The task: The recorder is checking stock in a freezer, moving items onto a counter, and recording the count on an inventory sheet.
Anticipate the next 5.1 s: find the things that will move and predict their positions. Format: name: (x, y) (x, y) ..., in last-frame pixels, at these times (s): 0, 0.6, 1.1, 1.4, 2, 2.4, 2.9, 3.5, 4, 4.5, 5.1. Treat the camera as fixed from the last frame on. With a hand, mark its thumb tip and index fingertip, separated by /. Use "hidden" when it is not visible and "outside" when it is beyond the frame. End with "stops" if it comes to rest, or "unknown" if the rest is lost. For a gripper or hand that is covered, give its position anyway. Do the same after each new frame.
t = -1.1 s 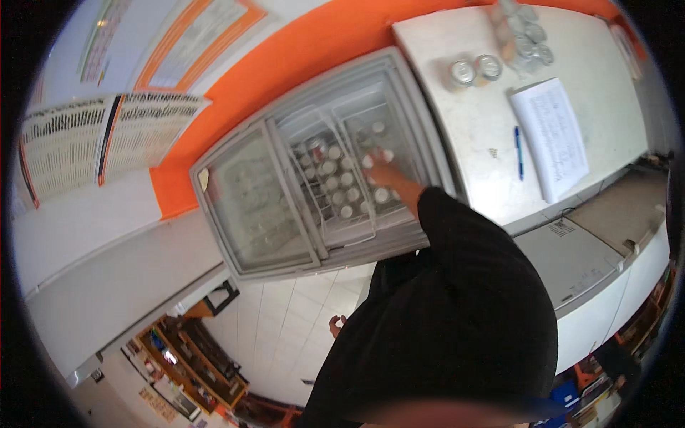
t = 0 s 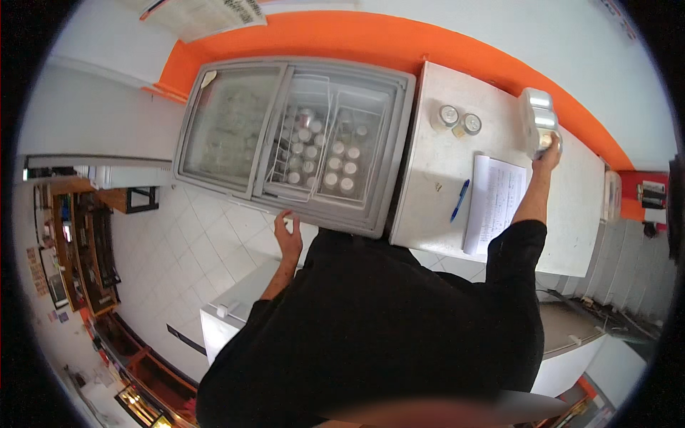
shrink-wrapped six-pack of cans: (538, 122) (362, 134) (349, 155) (349, 164) (339, 161) stops
pair of loose drink cans: (458, 121) (458, 121) (458, 121) (458, 121) (455, 120) (446, 106) (349, 108) (349, 142) hidden hidden hidden
sliding glass freezer lid: (230, 128) (230, 128) (230, 128) (230, 128) (230, 128) (230, 128) (230, 128) (220, 122) (254, 121) (338, 138) (267, 40)
left hand: (294, 217)/(288, 212) (285, 211)/(278, 205) (247, 234)/(242, 229) (241, 204)/(236, 199) (249, 211)/(244, 205) (269, 213)/(262, 207) (259, 218)/(252, 213) (260, 178)/(252, 168) (308, 129)/(304, 134) (388, 140)/(383, 146) (356, 188)/(359, 181)
right hand: (552, 131)/(553, 133) (382, 132)/(391, 124) (332, 173)/(355, 163) (334, 188)/(351, 179) (439, 134)/(452, 110) (438, 120)/(450, 103) (349, 120)/(362, 102) (354, 154)/(362, 149) (411, 216)/(414, 215) (421, 293)/(421, 297) (447, 194)/(450, 202)

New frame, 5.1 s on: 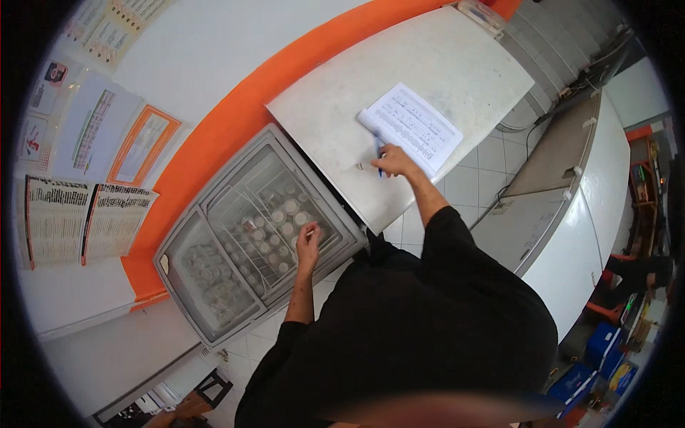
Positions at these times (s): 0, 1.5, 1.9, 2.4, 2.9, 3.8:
blue pen: (380, 158) (571, 305) (591, 314) (446, 191) (452, 201) (512, 216)
paper inventory pad: (412, 131) (517, 211) (519, 194) (508, 180) (526, 178) (523, 180)
left hand: (319, 227)/(317, 221) (525, 190)/(520, 194) (534, 178)/(535, 175) (532, 154)/(527, 155) (545, 158)/(541, 162) (522, 168)/(538, 165)
right hand: (376, 162)/(385, 164) (568, 312)/(570, 304) (565, 341)/(584, 322) (436, 182)/(433, 183) (456, 199)/(452, 200) (498, 207)/(506, 219)

